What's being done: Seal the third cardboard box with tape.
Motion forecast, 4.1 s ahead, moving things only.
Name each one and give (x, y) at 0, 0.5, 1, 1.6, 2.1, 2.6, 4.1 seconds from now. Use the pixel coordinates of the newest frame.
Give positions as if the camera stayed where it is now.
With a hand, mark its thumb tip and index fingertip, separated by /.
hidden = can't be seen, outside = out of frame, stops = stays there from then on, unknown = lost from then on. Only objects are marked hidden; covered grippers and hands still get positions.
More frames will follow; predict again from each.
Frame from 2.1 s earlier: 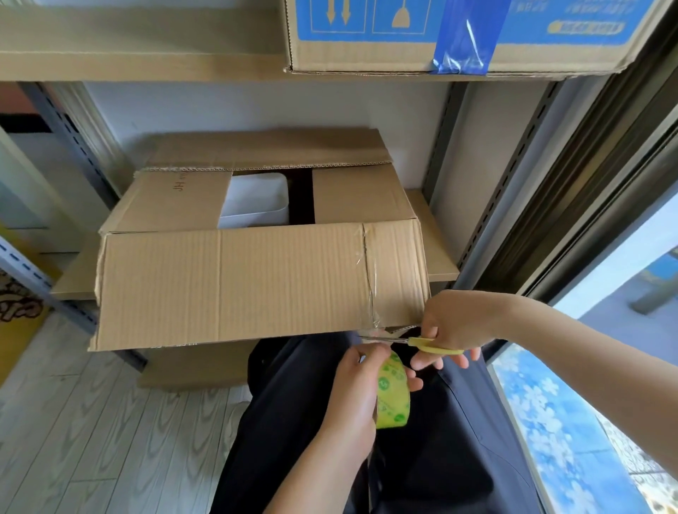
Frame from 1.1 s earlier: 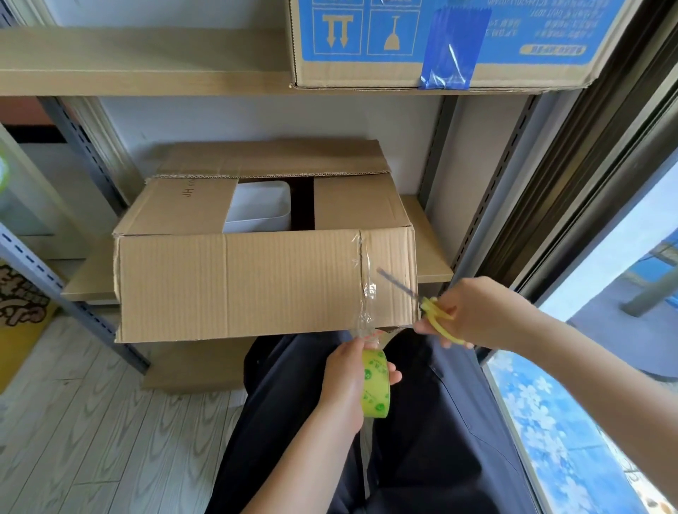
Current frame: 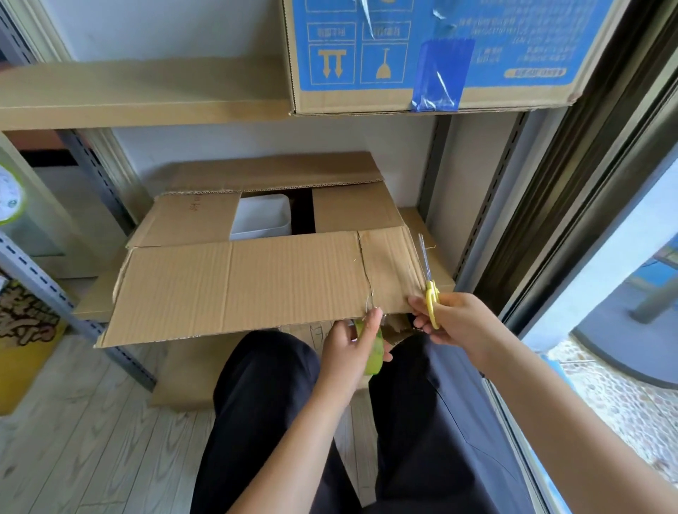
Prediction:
tape roll with green dotted pattern: (371, 352) (355, 325) (328, 351) (68, 162) outside outside (24, 163)
yellow-handled scissors: (430, 288) (431, 290) (378, 308) (195, 171) (184, 63) (200, 78) (200, 78)
left hand: (379, 309)/(376, 322) (348, 309)/(338, 320) (362, 318)/(339, 308) (92, 112)/(43, 103) outside outside (50, 110)/(51, 142)
right hand: (411, 298)/(407, 310) (417, 293)/(417, 321) (377, 318)/(387, 319) (143, 205)/(154, 166) (197, 50)/(192, 52) outside (41, 70)/(15, 79)

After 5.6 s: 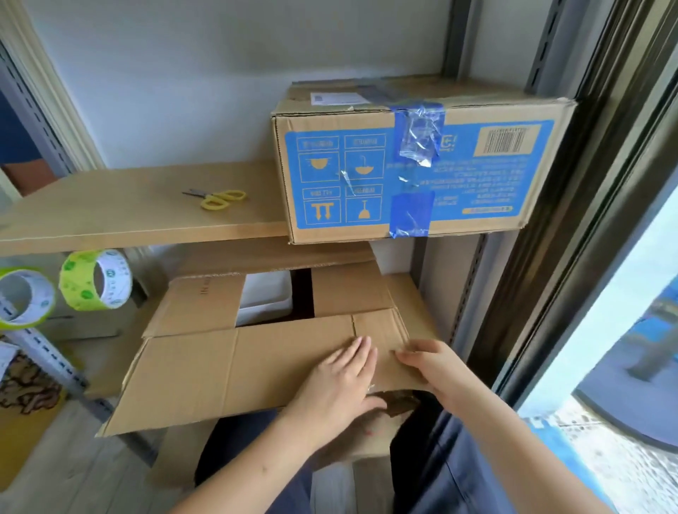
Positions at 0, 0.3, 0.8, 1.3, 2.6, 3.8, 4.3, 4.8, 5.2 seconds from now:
brown cardboard box with red print: (281, 334) (279, 331) (300, 339) (309, 385) (311, 373) (283, 310) (283, 310) (283, 310) (317, 341)
tape roll with green dotted pattern: (96, 280) (96, 280) (96, 280) (96, 280) (96, 280) (96, 280) (45, 271) (296, 329) (382, 304)
left hand: (378, 400)/(369, 351) (376, 340)/(365, 336) (350, 290)/(331, 284) (349, 293)/(330, 296) (200, 330)/(186, 356) (35, 244)/(55, 263) (21, 220)/(34, 230) (273, 323)/(275, 325) (381, 290)/(369, 311)
right hand: (391, 352)/(400, 348) (421, 291)/(405, 303) (431, 288)/(419, 306) (439, 281)/(438, 275) (411, 313)/(421, 315) (114, 249)/(148, 262) (59, 228)/(33, 240) (317, 290)/(306, 290) (419, 286)/(411, 289)

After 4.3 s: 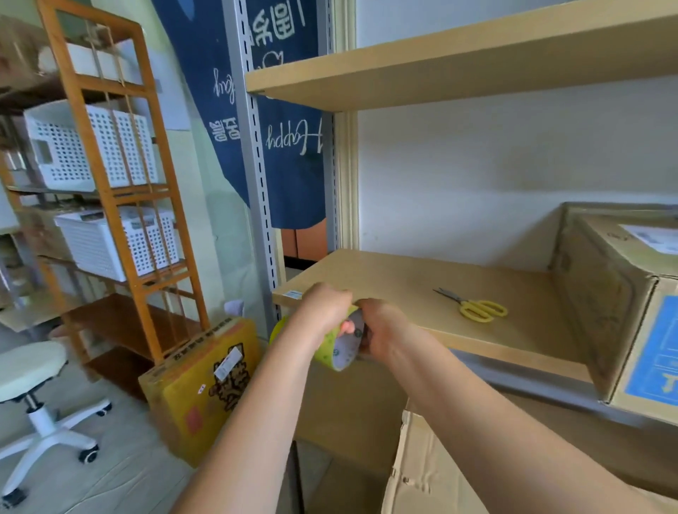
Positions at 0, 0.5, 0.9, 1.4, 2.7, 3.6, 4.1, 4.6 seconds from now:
brown cardboard box with red print: (551, 466) (551, 466) outside outside outside outside outside outside
tape roll with green dotted pattern: (341, 339) (556, 499) outside (660, 497) (558, 450) (416, 406) (417, 406) (364, 420)
left hand: (342, 298)/(346, 306) (539, 483)/(539, 486) outside outside/(657, 472) (606, 449)/(561, 440) (445, 398)/(416, 396) (435, 396)/(418, 393) (382, 417)/(365, 418)
right hand: (356, 306)/(341, 313) (589, 457)/(562, 445) outside outside outside outside (545, 461)/(578, 441) (540, 459)/(567, 439)

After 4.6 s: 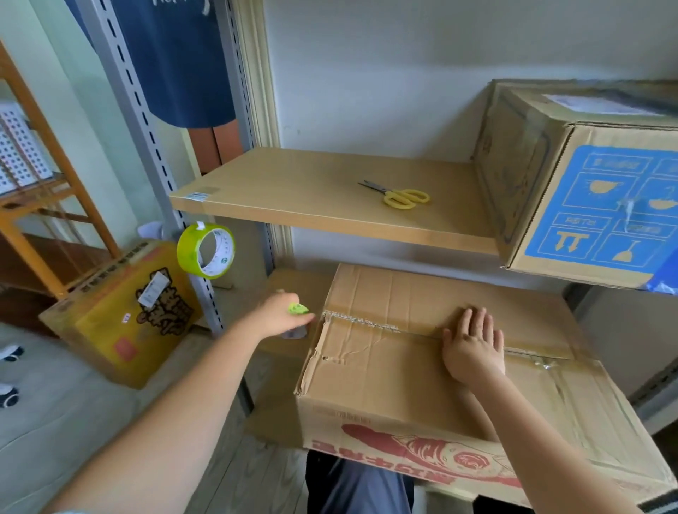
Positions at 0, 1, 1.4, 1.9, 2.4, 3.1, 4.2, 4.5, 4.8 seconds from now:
brown cardboard box with red print: (461, 382) (452, 350) (481, 401) (497, 405) (458, 369) stops
tape roll with green dotted pattern: (295, 320) (308, 339) (349, 416) (384, 429) (375, 424) (375, 424) (364, 452) (364, 457) (334, 412)
yellow-handled scissors: (395, 196) (395, 196) (395, 196) (395, 196) (395, 196) (395, 196) (420, 439) (396, 430) (378, 339)
left hand: (311, 315)/(295, 318) (312, 330)/(318, 335) (347, 379)/(349, 390) (399, 393)/(396, 404) (202, 277)/(200, 275) (343, 322)/(346, 326) (382, 411)/(384, 424) (385, 419)/(385, 432) (347, 370)/(352, 382)
right hand: (448, 328)/(471, 309) (319, 332)/(310, 303) (400, 397)/(353, 342) (399, 377)/(402, 324) (309, 277)/(317, 258) (406, 189)/(415, 193) (395, 435)/(463, 482) (377, 418)/(420, 465) (377, 351)/(398, 359)

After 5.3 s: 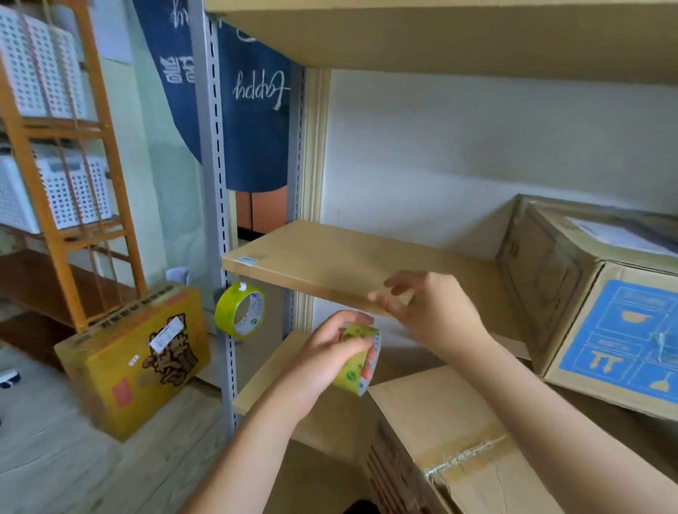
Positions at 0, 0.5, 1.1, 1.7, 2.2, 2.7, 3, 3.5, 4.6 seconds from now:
brown cardboard box with red print: (477, 450) (477, 450) (477, 450) (502, 489) (493, 472) (504, 502) outside outside (470, 475)
tape roll with green dotted pattern: (357, 359) (365, 353) (365, 340) stops
yellow-handled scissors: (428, 356) (445, 297) stops
left hand: (371, 343)/(376, 327) (370, 305)/(369, 328) (397, 427)/(373, 412) (373, 416)/(370, 413) (364, 388)/(352, 394) (366, 394)/(349, 412) (365, 395)/(344, 405) (482, 489)/(483, 480) (462, 480)/(398, 469)
right hand: (376, 292)/(390, 293) (396, 281)/(385, 281) (466, 403)/(458, 400) (565, 432)/(585, 423) (572, 427)/(601, 423) (614, 465)/(624, 486) (646, 497)/(639, 503) outside (559, 453)/(581, 436)

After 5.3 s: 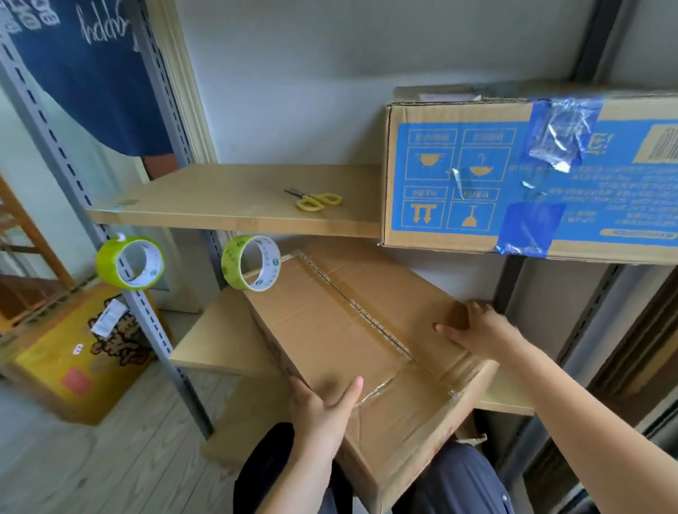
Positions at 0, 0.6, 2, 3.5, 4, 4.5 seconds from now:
brown cardboard box with red print: (360, 355) (357, 329) (359, 358) (350, 354) (345, 360) (345, 360)
tape roll with green dotted pattern: (251, 263) (245, 265) (317, 435) (322, 488) (327, 477) (327, 477)
left hand: (355, 373)/(294, 371) (248, 230)/(253, 244) (337, 389)/(315, 442) (351, 435)/(349, 475) (309, 348)/(317, 369) (292, 329)/(302, 329)
right hand: (434, 325)/(464, 302) (268, 214)/(283, 242) (463, 288)/(458, 304) (321, 416)/(330, 335) (283, 224)/(285, 226) (306, 207)/(322, 203)

